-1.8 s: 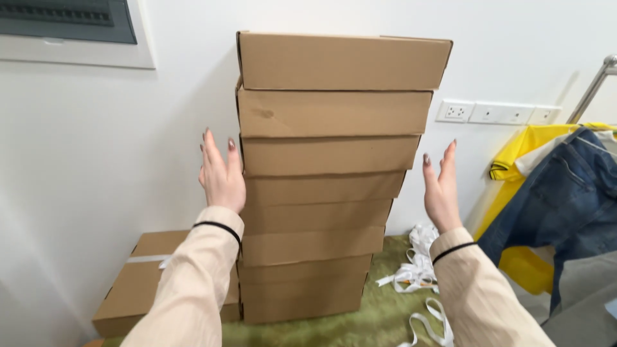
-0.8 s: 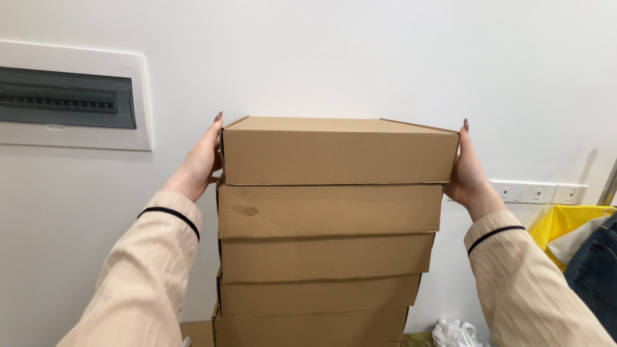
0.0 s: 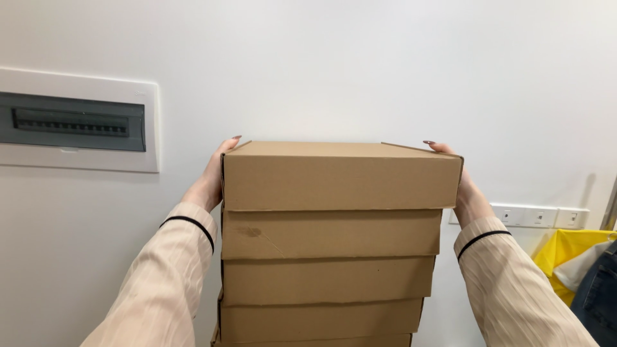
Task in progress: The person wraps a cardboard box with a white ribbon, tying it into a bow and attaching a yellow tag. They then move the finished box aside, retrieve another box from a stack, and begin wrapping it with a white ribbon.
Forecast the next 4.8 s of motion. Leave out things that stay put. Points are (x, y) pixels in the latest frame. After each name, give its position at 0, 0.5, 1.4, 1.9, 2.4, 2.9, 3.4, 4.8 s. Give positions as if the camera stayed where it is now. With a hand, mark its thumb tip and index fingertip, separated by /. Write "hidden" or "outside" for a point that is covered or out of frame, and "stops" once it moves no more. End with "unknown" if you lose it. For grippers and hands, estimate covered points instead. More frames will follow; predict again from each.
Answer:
brown cardboard box: (341, 176) (352, 181) outside outside outside hidden hidden outside
left hand: (238, 137)/(246, 138) (213, 136)/(228, 134) unknown
right hand: (447, 136)/(417, 151) (493, 134)/(451, 143) outside/(595, 297) outside unknown

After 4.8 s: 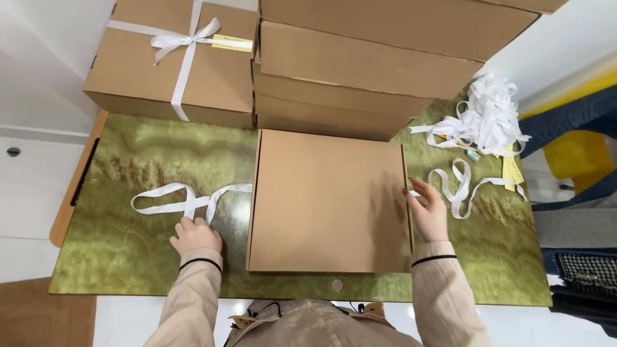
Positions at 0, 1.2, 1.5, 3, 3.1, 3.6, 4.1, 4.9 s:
long white ribbon: (217, 197) (291, 182) (324, 184) (345, 182) (344, 183) (351, 181) (365, 175) (354, 181)
left hand: (214, 233)/(201, 227) (288, 226)/(294, 217) (275, 205)/(278, 199) (347, 187)/(346, 166) (348, 187)/(346, 167) (348, 188)/(345, 167) (365, 181)/(363, 163) (433, 186)/(420, 175)
right hand: (404, 193)/(411, 180) (323, 183)/(321, 181) (385, 179)/(384, 178) (417, 192)/(423, 195) (417, 192)/(419, 191) (449, 185)/(447, 184) (495, 170)/(492, 158) (484, 148)/(463, 138)

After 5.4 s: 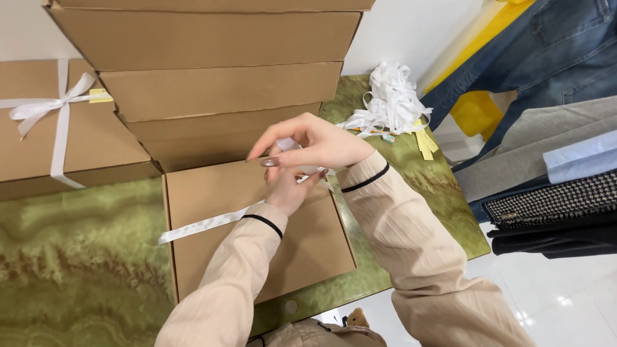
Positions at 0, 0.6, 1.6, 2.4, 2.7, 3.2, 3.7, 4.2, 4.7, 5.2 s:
long white ribbon: (236, 215) (265, 199) (242, 229) (253, 225) (250, 210) (252, 209) (256, 209) (256, 207) stops
left hand: (323, 173)/(319, 169) (199, 182)/(206, 193) outside (202, 236)/(159, 225) (203, 235)/(159, 224) (210, 230)/(189, 195) stops
right hand: (270, 167)/(251, 161) (314, 157)/(301, 143) (279, 202)/(279, 197) (271, 201)/(277, 200) (285, 195)/(288, 196) (290, 198)/(294, 198) (299, 196)/(302, 196) (300, 193)/(304, 194) (300, 189)/(304, 191) (296, 185)/(302, 186)

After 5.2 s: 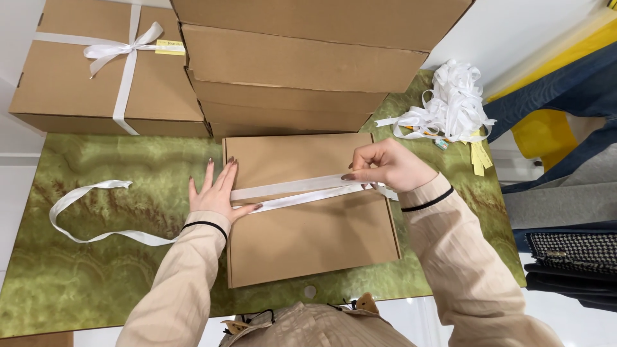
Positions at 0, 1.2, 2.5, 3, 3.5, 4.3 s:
brown cardboard box: (308, 206) (308, 206) (315, 206) (317, 213) (324, 234) (319, 227)
long white ribbon: (297, 186) (311, 179) (311, 207) (311, 207) (311, 207) (296, 223)
right hand: (351, 178)/(357, 181) (433, 147)/(442, 154) (387, 169)/(400, 153) (373, 212)/(383, 206) (382, 232)/(387, 226) (360, 207)/(364, 190)

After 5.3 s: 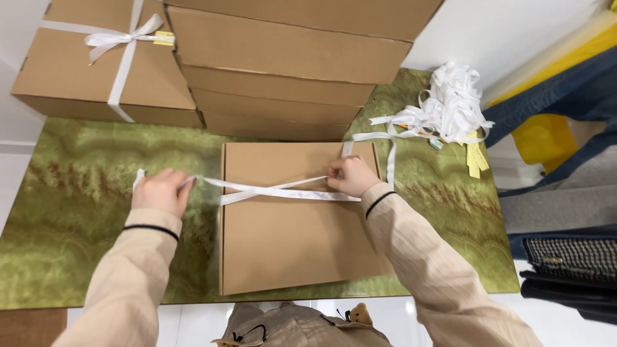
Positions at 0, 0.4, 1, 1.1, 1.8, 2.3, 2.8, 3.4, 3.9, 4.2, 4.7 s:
brown cardboard box: (303, 214) (302, 216) (303, 219) (301, 221) (300, 220) (334, 233) (336, 222) (337, 231) (339, 223) stops
long white ribbon: (270, 191) (292, 204) (290, 235) (289, 237) (294, 239) (352, 256) (342, 242) (346, 245) (349, 240) (349, 237) (351, 234)
left hand: (192, 183)/(187, 182) (231, 130)/(228, 130) (289, 124)/(289, 124) (289, 130)/(289, 131) (280, 139)/(273, 143) (274, 201)/(268, 207) (255, 185)/(262, 180) (259, 157)/(260, 161) (243, 149)/(249, 155) (227, 158)/(229, 152) (329, 220)/(328, 203)
right hand: (327, 181)/(335, 180) (376, 225)/(381, 233) (395, 322)/(395, 333) (388, 332)/(389, 343) (340, 250)/(360, 255) (406, 217)/(407, 212) (412, 233)/(412, 225) (435, 213)/(437, 218) (435, 181)/(443, 188) (422, 168)/(427, 173) (386, 218)/(385, 204)

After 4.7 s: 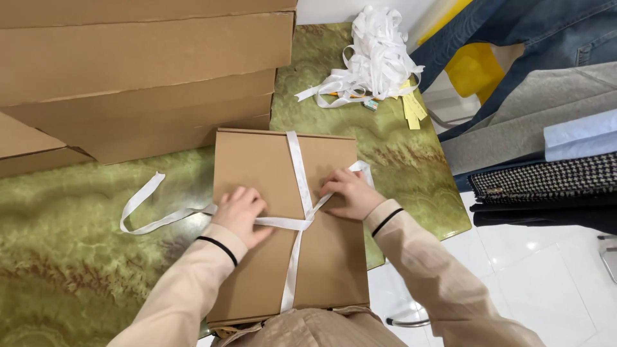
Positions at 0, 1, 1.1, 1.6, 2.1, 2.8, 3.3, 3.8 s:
long white ribbon: (306, 224) (302, 209) (300, 209) (297, 205) stops
left hand: (268, 232)/(263, 214) (243, 203)/(237, 204) (238, 200)/(232, 204) (214, 196)/(209, 204) (205, 203)/(206, 210) (209, 202)/(204, 208) (205, 196)/(209, 209) (223, 175)/(216, 207)
right hand: (328, 212)/(324, 197) (327, 186)/(329, 186) (333, 184)/(336, 185) (367, 187)/(368, 189) (365, 191)/(366, 191) (355, 192)/(360, 192) (358, 184)/(357, 196) (341, 167)/(352, 191)

